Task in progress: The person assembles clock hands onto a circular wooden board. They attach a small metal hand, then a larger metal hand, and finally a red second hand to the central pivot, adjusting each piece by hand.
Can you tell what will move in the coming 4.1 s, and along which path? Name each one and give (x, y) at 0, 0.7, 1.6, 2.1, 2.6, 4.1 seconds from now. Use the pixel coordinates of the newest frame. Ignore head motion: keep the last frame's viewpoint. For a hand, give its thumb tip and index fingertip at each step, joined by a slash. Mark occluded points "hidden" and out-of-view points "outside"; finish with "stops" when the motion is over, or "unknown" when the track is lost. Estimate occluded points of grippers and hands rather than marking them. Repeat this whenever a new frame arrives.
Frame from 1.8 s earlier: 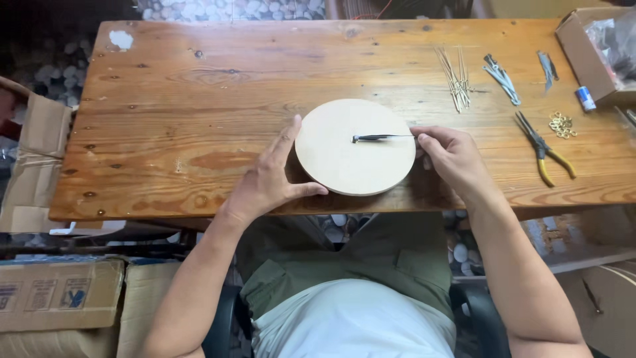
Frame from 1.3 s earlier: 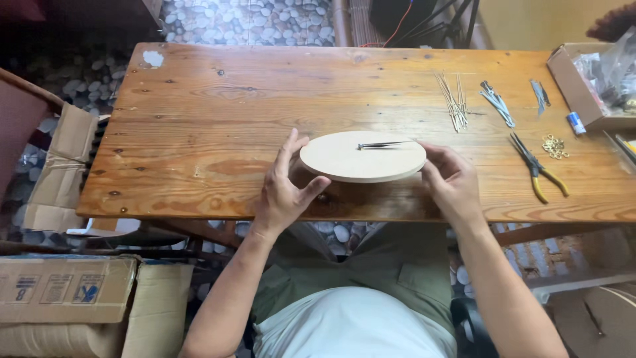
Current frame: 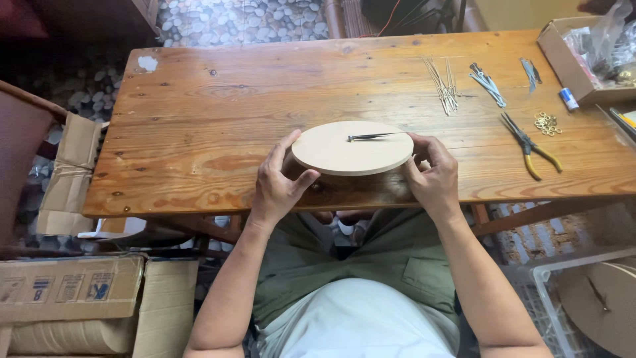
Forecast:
round wooden clock board with black hands: (353, 148) (353, 159) stops
left hand: (320, 177)/(297, 132) (328, 202)/(302, 143) (355, 163)/(355, 152) stops
right hand: (401, 149)/(406, 135) (396, 158)/(402, 139) (400, 157)/(395, 145) (399, 164)/(389, 154) stops

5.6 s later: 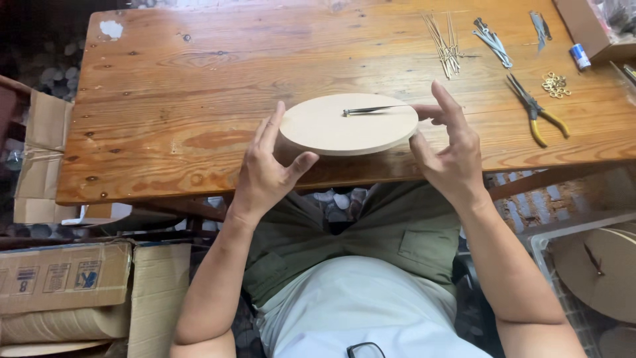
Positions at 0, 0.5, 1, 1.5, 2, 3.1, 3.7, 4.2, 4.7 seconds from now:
round wooden clock board with black hands: (349, 124) (353, 133) (352, 133) (351, 132) (350, 127) (366, 165) (355, 195) (359, 200) (360, 200)
left hand: (321, 162)/(282, 105) (322, 168)/(288, 111) (325, 168)/(289, 111) (324, 170)/(289, 112) (324, 166)/(288, 109) (312, 230)/(260, 134) (294, 273)/(236, 150) (295, 285)/(243, 152) (293, 285)/(245, 153)
right hand: (414, 131)/(437, 82) (401, 137)/(426, 96) (404, 136)/(424, 100) (402, 134)/(423, 99) (404, 129)/(422, 94) (430, 150)/(482, 121) (436, 180)/(492, 144) (456, 201)/(481, 158) (459, 201)/(476, 166)

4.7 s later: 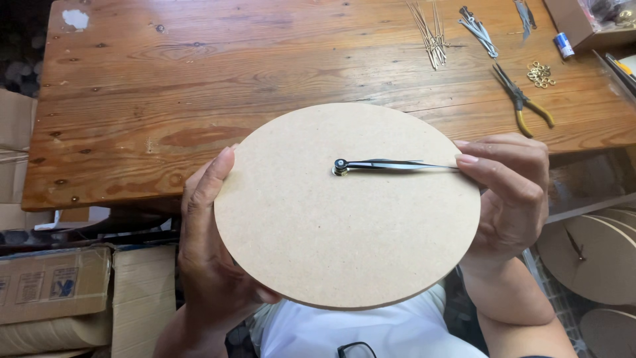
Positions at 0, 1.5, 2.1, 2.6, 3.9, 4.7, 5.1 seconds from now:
round wooden clock board with black hands: (347, 205) (347, 203) (351, 202) (349, 201) (342, 188) (337, 122) (336, 124)
left hand: (277, 300)/(223, 157) (287, 294)/(222, 158) (289, 290)/(227, 159) (287, 292)/(227, 158) (294, 271)/(227, 149) (315, 182)/(279, 108) (319, 168)/(287, 104)
right hand: (449, 204)/(466, 166) (443, 199)/(468, 157) (475, 176)/(468, 160) (456, 186)/(463, 165) (428, 186)/(457, 143) (413, 129)/(400, 86) (403, 117)/(398, 90)

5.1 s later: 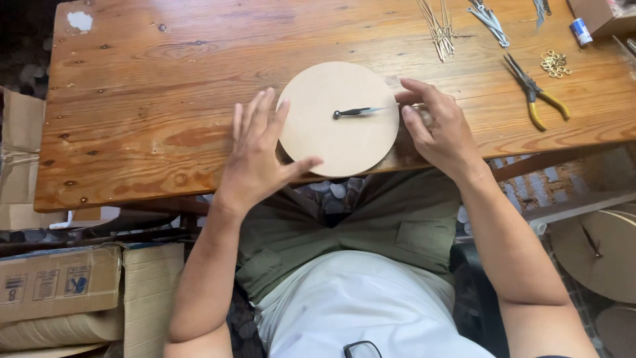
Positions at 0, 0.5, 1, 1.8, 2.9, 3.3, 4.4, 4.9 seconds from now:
red second hand: hidden hidden hidden hidden hidden hidden outside (469, 8)
left hand: (322, 165)/(288, 99) (337, 116)/(337, 114) (339, 114)/(335, 115) (341, 112)/(336, 113) (281, 101)/(283, 101) (283, 102)/(285, 106) (284, 104)/(284, 107) (278, 100)/(280, 97)
right hand: (408, 111)/(402, 82) (385, 105)/(396, 82) (385, 105)/(396, 81) (401, 97)/(396, 83) (450, 22)/(456, 22) (455, 18)/(462, 22) outside/(458, 2) outside

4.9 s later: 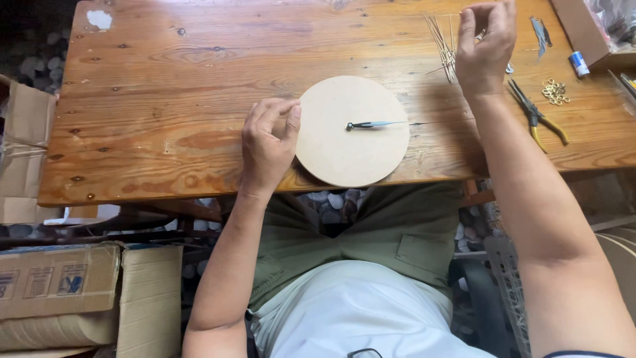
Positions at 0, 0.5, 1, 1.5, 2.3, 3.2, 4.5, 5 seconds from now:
red second hand: (479, 35) (377, 60) (375, 64) (374, 101) (371, 114) (374, 101) (357, 115) (359, 118)
left hand: (297, 109)/(298, 106) (374, 92)/(374, 78) (365, 93)/(367, 83) (356, 106)/(360, 104) (346, 111)/(353, 104) (329, 158)/(317, 96) (344, 119)/(343, 112) (341, 119)/(340, 115)
right hand: (470, 9)/(468, 16) (385, 68)/(384, 68) (401, 72)/(402, 62) (380, 104)/(377, 102) (364, 117)/(360, 116) (381, 104)/(382, 105) (365, 117)/(355, 117) (365, 116)/(360, 114)

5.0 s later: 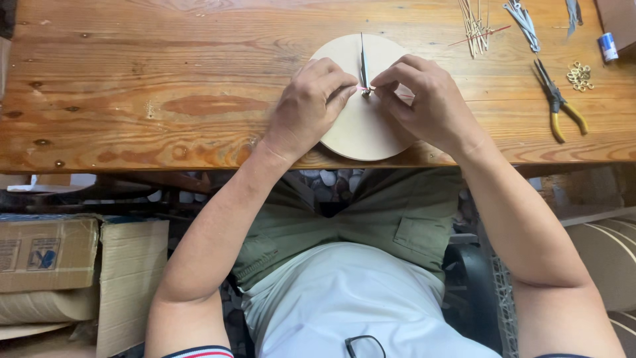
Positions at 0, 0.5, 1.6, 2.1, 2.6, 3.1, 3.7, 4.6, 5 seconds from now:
left hand: (355, 91)/(354, 87) (355, 93)/(354, 89) (353, 93)/(353, 91) (358, 95)/(358, 89) (361, 93)/(357, 92) (360, 93)/(355, 92) (360, 91)/(354, 93) (360, 91)/(351, 97) (360, 89)/(349, 100)

